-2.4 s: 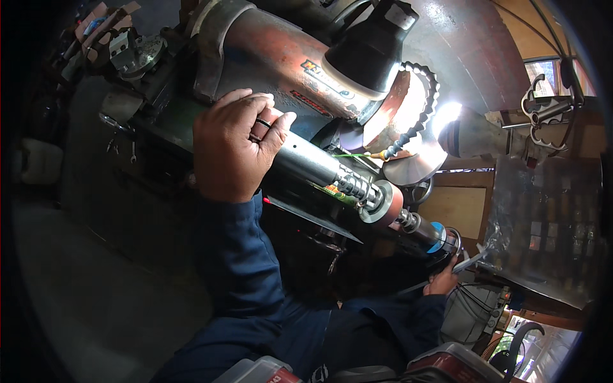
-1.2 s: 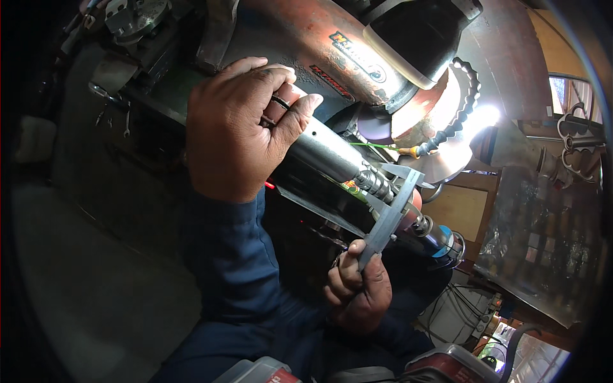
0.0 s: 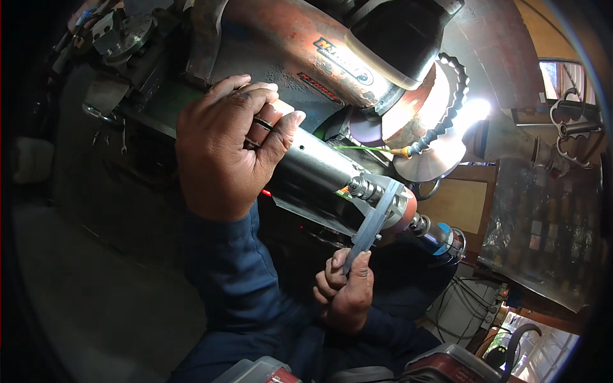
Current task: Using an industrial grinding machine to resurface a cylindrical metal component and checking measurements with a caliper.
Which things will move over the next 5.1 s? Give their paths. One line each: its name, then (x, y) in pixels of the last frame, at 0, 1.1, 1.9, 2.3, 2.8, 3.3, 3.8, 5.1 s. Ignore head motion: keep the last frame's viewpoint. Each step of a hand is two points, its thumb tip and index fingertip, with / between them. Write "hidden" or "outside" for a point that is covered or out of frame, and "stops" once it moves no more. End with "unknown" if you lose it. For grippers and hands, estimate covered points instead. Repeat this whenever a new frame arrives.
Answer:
steel vernier caliper: (374, 224) hidden (372, 224) (373, 224) (372, 224) (373, 223) (445, 266) hidden
grinder work carriage with mounted steel camshaft: (400, 208) (410, 209) (410, 210) (411, 211) (412, 211) (416, 211) (334, 174) (337, 158)
left hand: (292, 115)/(276, 90) (292, 116)/(271, 96) (290, 117)/(272, 97) (292, 118)/(271, 98) (292, 117)/(272, 97) (289, 116)/(274, 95) (225, 81)/(222, 69) (274, 52)/(257, 47)

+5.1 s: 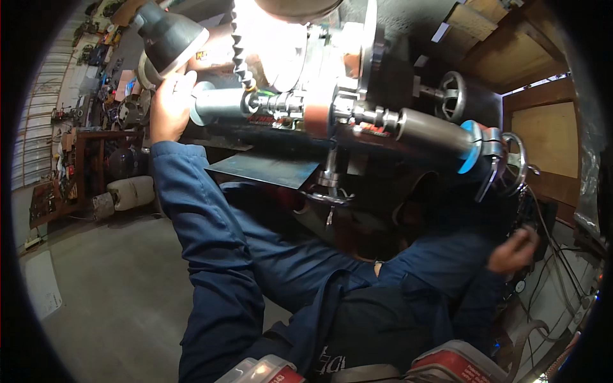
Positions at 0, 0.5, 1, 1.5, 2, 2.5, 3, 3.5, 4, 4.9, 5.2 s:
grinder work carriage with mounted steel camshaft: (319, 111) (335, 106) (331, 109) (326, 106) (313, 104) (336, 107) (332, 104) (338, 101) (351, 101) (368, 97) (274, 116)
left hand: (193, 76)/(192, 77) (195, 70)/(195, 74) (195, 72)/(195, 71) (196, 72)/(195, 67) (196, 70)/(195, 68) (202, 71)/(197, 67) (203, 66)/(200, 69) (204, 62)/(201, 66) (197, 83)/(189, 77) stops
right hand: (517, 228)/(521, 223) (332, 205)/(329, 174) (328, 203)/(326, 175) (325, 202)/(326, 175) (321, 200)/(328, 176) (472, 199)/(485, 163) (507, 179)/(536, 166) (516, 179)/(535, 164) (528, 140)/(528, 125) (530, 132)/(524, 127) (517, 129)/(511, 132)

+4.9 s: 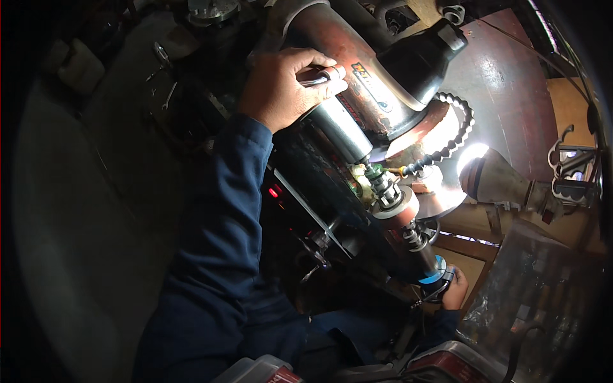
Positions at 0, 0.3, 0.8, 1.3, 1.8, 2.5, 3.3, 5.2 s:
left hand: (339, 85)/(332, 66) (340, 84)/(331, 66) (340, 84)/(333, 66) (330, 83)/(328, 65) (323, 77)/(324, 61) (308, 73)/(305, 57) (301, 70)/(300, 54) (320, 78)/(321, 61)
right hand: (454, 271)/(451, 267) (447, 266)/(441, 265) (449, 260)/(444, 266) (455, 267)/(446, 267) (431, 301)/(440, 296) (446, 284)/(453, 272) (449, 286)/(456, 274) unknown

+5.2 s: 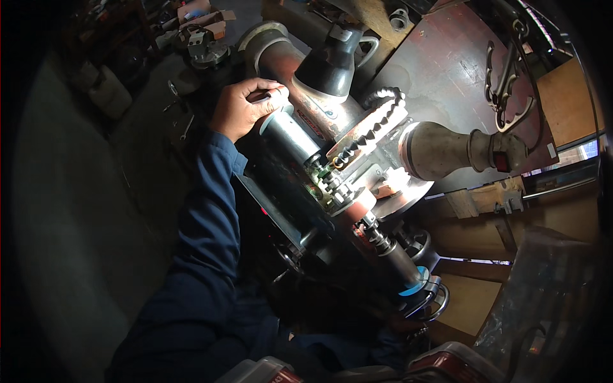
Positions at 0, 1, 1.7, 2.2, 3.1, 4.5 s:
grinder work carriage with mounted steel camshaft: (355, 207) (367, 211) (362, 211) (362, 212) (358, 205) (281, 217)
left hand: (279, 101)/(279, 87) (285, 103)/(285, 88) (290, 99)/(286, 89) (292, 101)/(288, 88) (288, 96)/(285, 90) (245, 223)/(250, 215)

